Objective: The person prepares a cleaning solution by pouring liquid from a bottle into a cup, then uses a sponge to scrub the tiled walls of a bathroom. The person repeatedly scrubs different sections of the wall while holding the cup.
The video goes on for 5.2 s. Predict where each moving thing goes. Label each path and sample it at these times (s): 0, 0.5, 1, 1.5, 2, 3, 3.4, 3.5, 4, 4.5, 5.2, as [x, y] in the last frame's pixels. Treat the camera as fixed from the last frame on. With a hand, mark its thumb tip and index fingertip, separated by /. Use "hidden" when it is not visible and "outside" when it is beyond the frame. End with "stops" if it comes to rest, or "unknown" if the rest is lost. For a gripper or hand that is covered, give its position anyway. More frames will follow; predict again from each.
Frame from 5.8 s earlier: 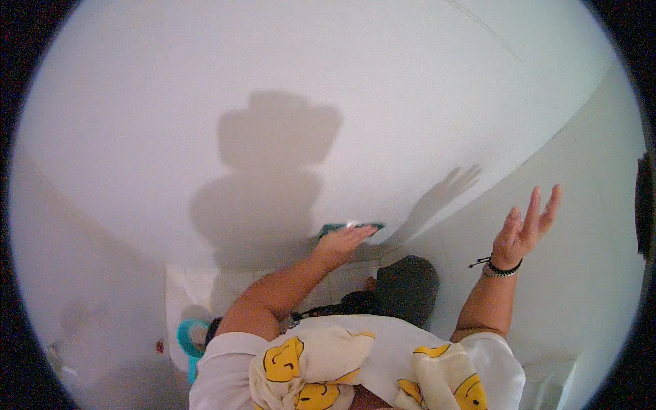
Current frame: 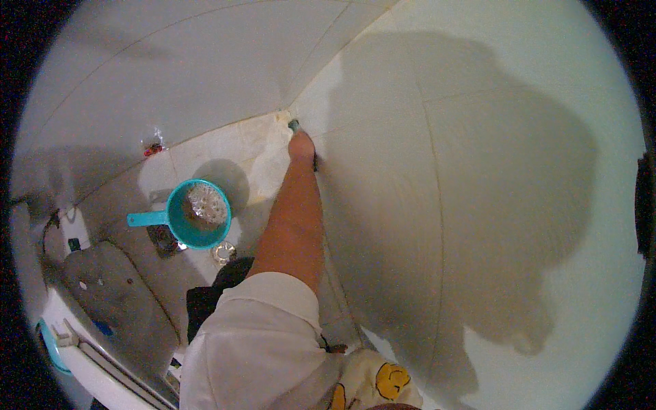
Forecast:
green scrubbing pad: [303, 141] [338, 242] [324, 204] [307, 117] [337, 101] [367, 182] [365, 194] [434, 245] [329, 216] [329, 260] [346, 270]
left hand: [294, 134]/[297, 138] [332, 227]/[333, 235] [316, 187]/[312, 185] [302, 118]/[302, 117] [337, 111]/[340, 108] [371, 200]/[360, 181] [369, 211]/[367, 195] [429, 274]/[415, 245] [316, 200]/[333, 199] [324, 247]/[331, 249] [347, 261]/[352, 262]

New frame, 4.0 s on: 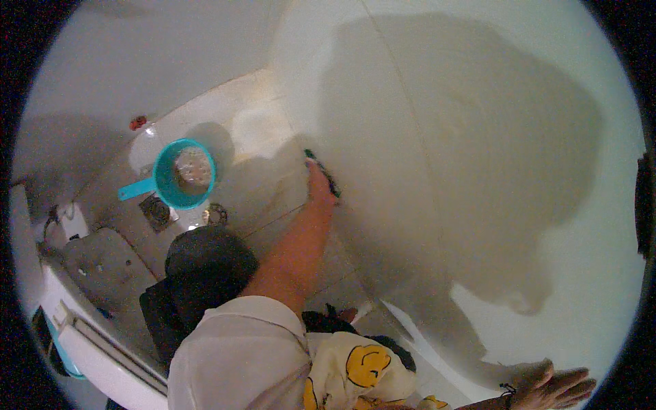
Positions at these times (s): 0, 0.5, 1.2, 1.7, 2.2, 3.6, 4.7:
green scrubbing pad: [324, 175] [327, 226] [345, 233] [435, 254] [368, 240] [429, 313] [380, 297]
left hand: [310, 158]/[328, 158] [321, 212]/[328, 214] [345, 223]/[351, 224] [408, 246]/[406, 236] [323, 186]/[320, 183] [295, 183]/[294, 177] [332, 217]/[329, 209]
right hand: [543, 368]/[591, 369] [518, 374]/[559, 381] [516, 358]/[549, 358] [404, 257]/[401, 243] [353, 231]/[354, 223] [429, 325]/[421, 310] [365, 278]/[365, 272]

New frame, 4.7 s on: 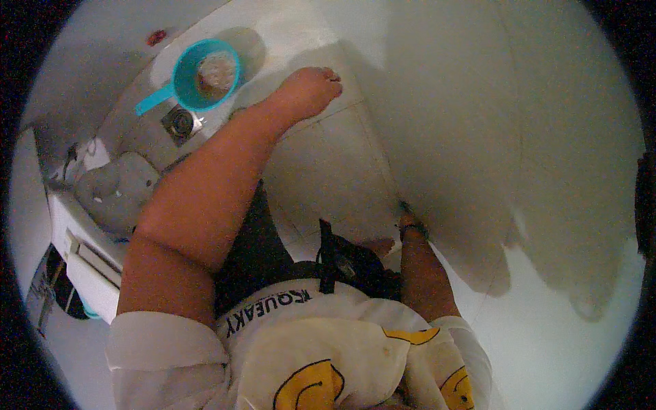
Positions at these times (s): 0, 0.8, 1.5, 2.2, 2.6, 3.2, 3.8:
green scrubbing pad: [412, 215] [419, 166] [402, 140] [441, 112] [455, 238] [468, 263] [514, 306]
left hand: [333, 96]/[332, 90] [334, 100]/[334, 94] [327, 105]/[323, 96] [354, 96]/[344, 95] [347, 84]/[344, 80] [347, 81]/[343, 79] outside
right hand: [394, 189]/[396, 183] [400, 164]/[398, 151] [390, 151]/[390, 143] [415, 118]/[414, 104] [442, 228]/[444, 219] [450, 262]/[452, 241] [485, 304]/[503, 296]

